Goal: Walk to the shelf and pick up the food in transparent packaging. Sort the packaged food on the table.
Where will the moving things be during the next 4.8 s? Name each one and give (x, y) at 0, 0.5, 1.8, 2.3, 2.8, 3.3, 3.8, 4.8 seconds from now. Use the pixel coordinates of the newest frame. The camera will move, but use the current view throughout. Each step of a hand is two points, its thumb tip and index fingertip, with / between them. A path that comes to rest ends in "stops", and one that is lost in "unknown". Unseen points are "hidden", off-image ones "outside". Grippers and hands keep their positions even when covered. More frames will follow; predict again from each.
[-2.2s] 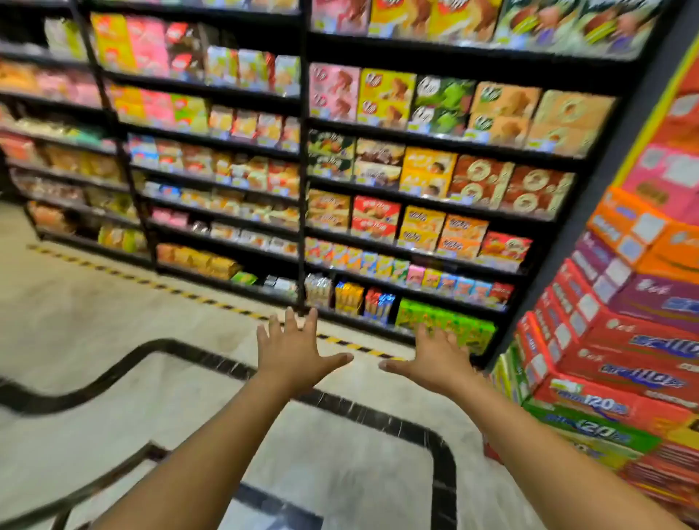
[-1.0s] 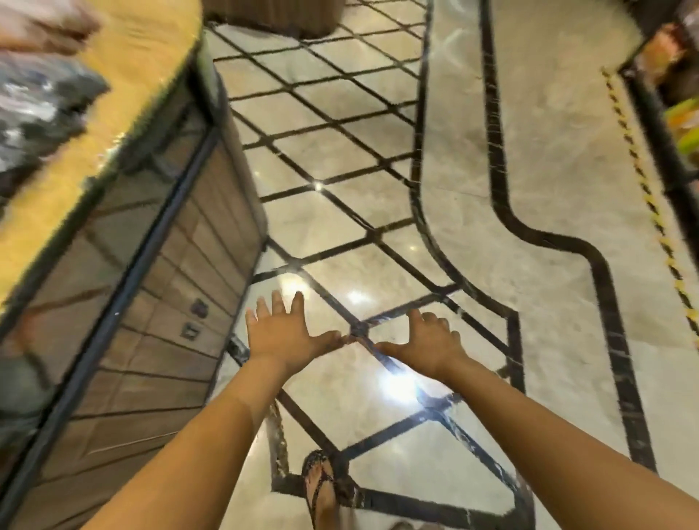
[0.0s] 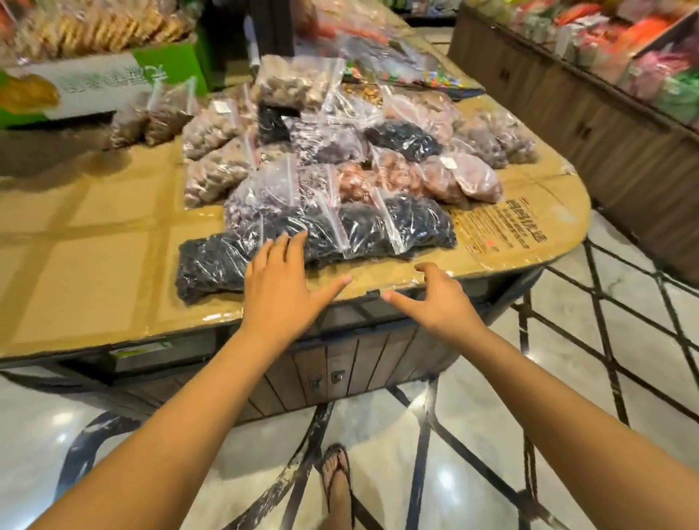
clear bag of round beige dried fruit: (282, 82) (282, 82) (290, 87) (215, 94) (157, 92) (139, 99) (152, 147) (152, 147)
clear bag of round beige dried fruit: (319, 82) (319, 82) (319, 82) (323, 93) (305, 70) (258, 71) (193, 140) (132, 190)
clear bag of black dried fruit: (273, 123) (273, 123) (273, 123) (273, 123) (273, 123) (273, 123) (273, 123) (275, 105)
clear bag of black dried fruit: (403, 140) (403, 140) (403, 140) (403, 140) (403, 140) (403, 140) (403, 140) (389, 131)
left hand: (347, 272)/(300, 227) (352, 143)/(305, 126) (308, 100)/(272, 84) (255, 87)/(206, 102) (190, 102)/(147, 95) (144, 112)/(127, 99) (141, 94)/(159, 116) (276, 94)/(246, 86)
right hand: (382, 292)/(414, 265) (410, 159)/(435, 152) (383, 141)/(425, 143) (319, 82)/(346, 121) (295, 82)/(327, 77) (263, 61)/(310, 66) (185, 109)/(203, 97) (367, 138)/(404, 128)

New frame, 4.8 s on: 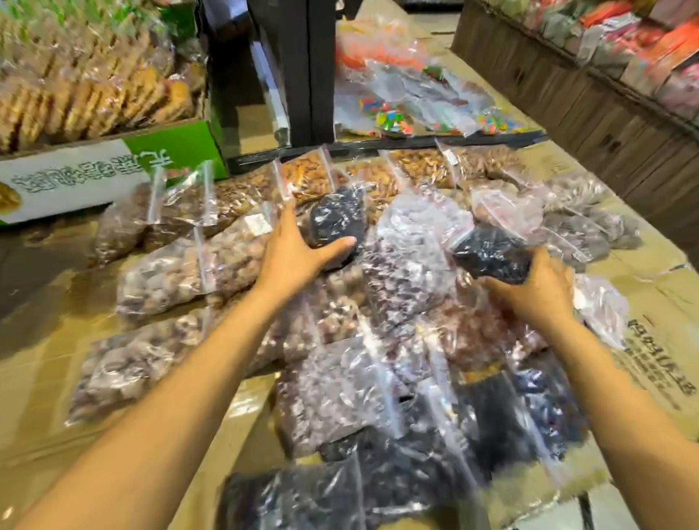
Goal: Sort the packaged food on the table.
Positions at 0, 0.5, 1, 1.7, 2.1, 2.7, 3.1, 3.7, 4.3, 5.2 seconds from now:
clear bag of black dried fruit: (336, 222) (324, 235) (361, 292) (506, 377) (519, 417) outside (219, 524) outside stops
clear bag of black dried fruit: (494, 254) (497, 255) (557, 272) (616, 382) stops
clear bag of purple wrapped snacks: (404, 275) (404, 275) (404, 275) (404, 275) (404, 275) (404, 275) (404, 275) (404, 275) (427, 251) (386, 357)
clear bag of purple wrapped snacks: (421, 219) (421, 219) (421, 219) (421, 219) (421, 219) (421, 219) (421, 219) (421, 219) (421, 219) (420, 236)
left hand: (357, 238)/(299, 204) (333, 205)/(296, 219) (344, 291)/(316, 283) (555, 390)/(458, 380) (569, 437)/(460, 416) outside/(212, 505) outside/(205, 480) (357, 421)/(292, 311) (440, 303)/(391, 247) (426, 375)/(332, 367)
right hand: (477, 279)/(523, 259) (510, 283)/(533, 254) (565, 308)/(592, 250) (672, 406)/(622, 355) outside/(619, 359) (297, 528)/(297, 529) (320, 420)/(327, 368) (465, 352)/(476, 315) (583, 282)/(582, 262) (439, 203)/(441, 222)

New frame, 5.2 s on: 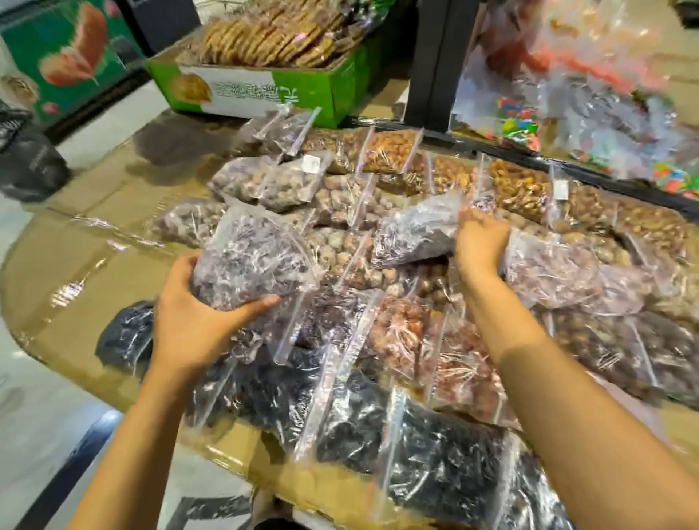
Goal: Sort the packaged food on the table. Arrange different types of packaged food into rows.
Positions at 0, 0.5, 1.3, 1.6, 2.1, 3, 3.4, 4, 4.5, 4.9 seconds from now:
clear bag of purple wrapped snacks: (251, 262) (203, 246) (194, 288) stops
clear bag of purple wrapped snacks: (418, 229) (301, 194) (98, 200) (125, 232) (184, 265) (177, 265) stops
clear bag of purple wrapped snacks: (476, 252) (476, 252) (476, 252) (476, 252) (476, 252) (476, 252) (477, 255) (470, 253) (468, 229) (506, 217)
clear bag of pink wrapped snacks: (552, 271) (552, 271) (552, 271) (552, 271) (552, 271) (552, 271) (552, 271) (529, 266) (544, 267) (611, 270)
left hand: (277, 301)/(227, 253) (174, 275)/(219, 220) (64, 244)/(177, 214) (85, 219)/(117, 206) (162, 247)/(188, 235) (449, 293)/(461, 221) (474, 288)/(509, 210) (479, 272)/(496, 213) (482, 252)/(469, 202) (555, 236)/(502, 208)
right hand: (462, 209)/(448, 225) (355, 135)/(332, 171) (119, 153)/(105, 168) (167, 230)/(157, 247) (218, 284)/(249, 271) (549, 378)/(586, 379) (582, 308)/(639, 282) (526, 274)/(568, 233) (536, 276)/(591, 264) (628, 287)/(640, 256)

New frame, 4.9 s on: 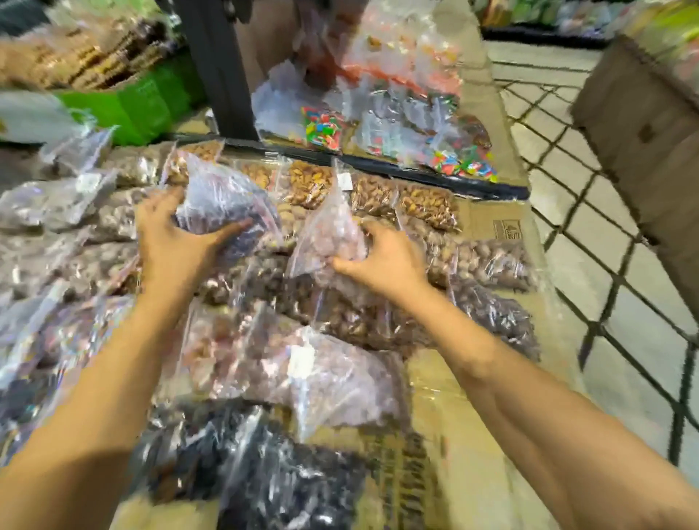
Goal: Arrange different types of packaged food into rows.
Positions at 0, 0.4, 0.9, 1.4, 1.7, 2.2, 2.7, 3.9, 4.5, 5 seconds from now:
clear bag of purple wrapped snacks: (224, 208) (273, 311) (387, 465) outside outside outside outside outside outside outside
clear bag of pink wrapped snacks: (330, 243) (428, 345) (452, 392) (448, 375) stops
left hand: (249, 219)/(215, 200) (307, 314)/(272, 298) (436, 438)/(360, 474) (470, 506)/outside outside outside outside outside outside outside
right hand: (331, 255)/(353, 227) (423, 348)/(434, 338) (463, 392)/(474, 369) (484, 491)/(447, 460) (380, 465)/(372, 439) (140, 501)/(188, 392) outside outside outside outside

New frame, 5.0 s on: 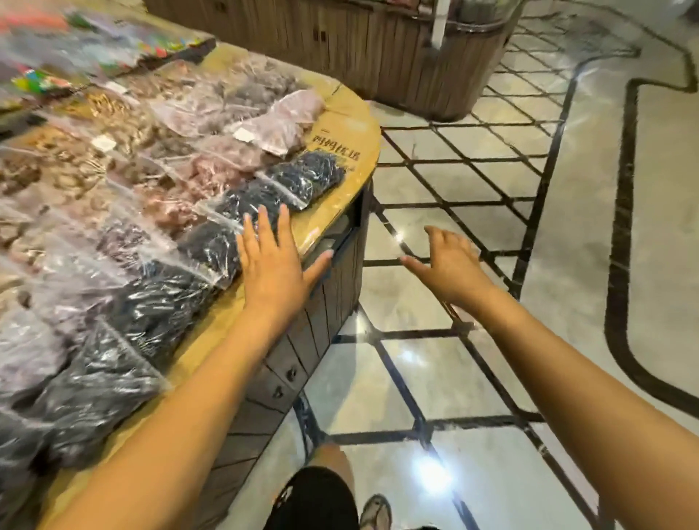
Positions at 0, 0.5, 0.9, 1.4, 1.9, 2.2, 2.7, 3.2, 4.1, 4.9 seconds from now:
clear bag of pink wrapped snacks: (297, 107) (297, 107) (297, 107) (297, 107) (297, 107) (297, 107) (299, 104) (306, 71) (302, 74) (307, 65)
clear bag of pink wrapped snacks: (194, 111) (194, 111) (194, 111) (194, 111) (187, 100) (208, 39) (305, 82) (304, 85) (297, 100) (297, 98)
left hand: (330, 248)/(279, 206) (282, 109)/(234, 96) (250, 81)/(199, 99) (242, 99)/(202, 113) (243, 87)/(202, 106) (271, 75)/(242, 92) (300, 105)/(296, 130) (279, 81)/(288, 80) (289, 107)/(292, 117) (296, 105)/(282, 119)
right hand: (401, 253)/(426, 226) (344, 115)/(353, 93) (301, 74)/(298, 64) (222, 94)/(201, 68) (207, 104)/(213, 87) (230, 39)/(225, 36) (302, 71)/(307, 70) (329, 89)/(299, 78) (328, 109)/(285, 86) (318, 103)/(285, 91)

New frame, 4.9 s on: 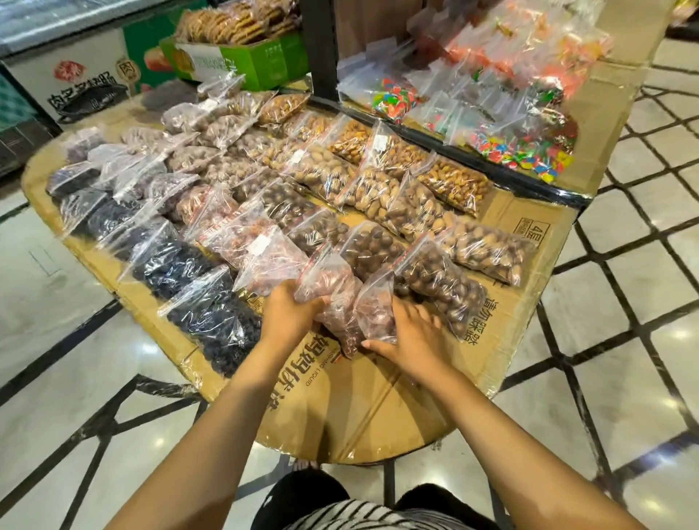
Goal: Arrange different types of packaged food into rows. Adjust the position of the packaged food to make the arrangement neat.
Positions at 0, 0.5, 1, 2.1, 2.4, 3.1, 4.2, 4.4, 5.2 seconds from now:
clear bag of pink wrapped snacks: (331, 295) (314, 279) stops
clear bag of pink wrapped snacks: (377, 308) (373, 303) (365, 310) (388, 321) (381, 319) (357, 319) (352, 323) stops
bag of pink snacks with white label: (271, 262) (275, 267) (275, 256) (263, 251) (263, 251) (267, 252) (245, 231) (245, 231) (267, 248)
left hand: (325, 300)/(303, 285) (265, 256)/(240, 264) (262, 236)/(254, 244) (383, 263)/(374, 247) (382, 288)/(371, 294) (271, 237)/(271, 217) (211, 201)/(210, 208) (218, 185)/(214, 190) (222, 216)/(217, 217)
right hand: (360, 339)/(388, 289) (338, 307)/(373, 293) (328, 310)/(382, 285) (381, 351)/(422, 328) (379, 347)/(423, 317) (323, 345)/(401, 300) (203, 257)/(251, 222) (210, 243)/(254, 223) (242, 279)/(248, 262)

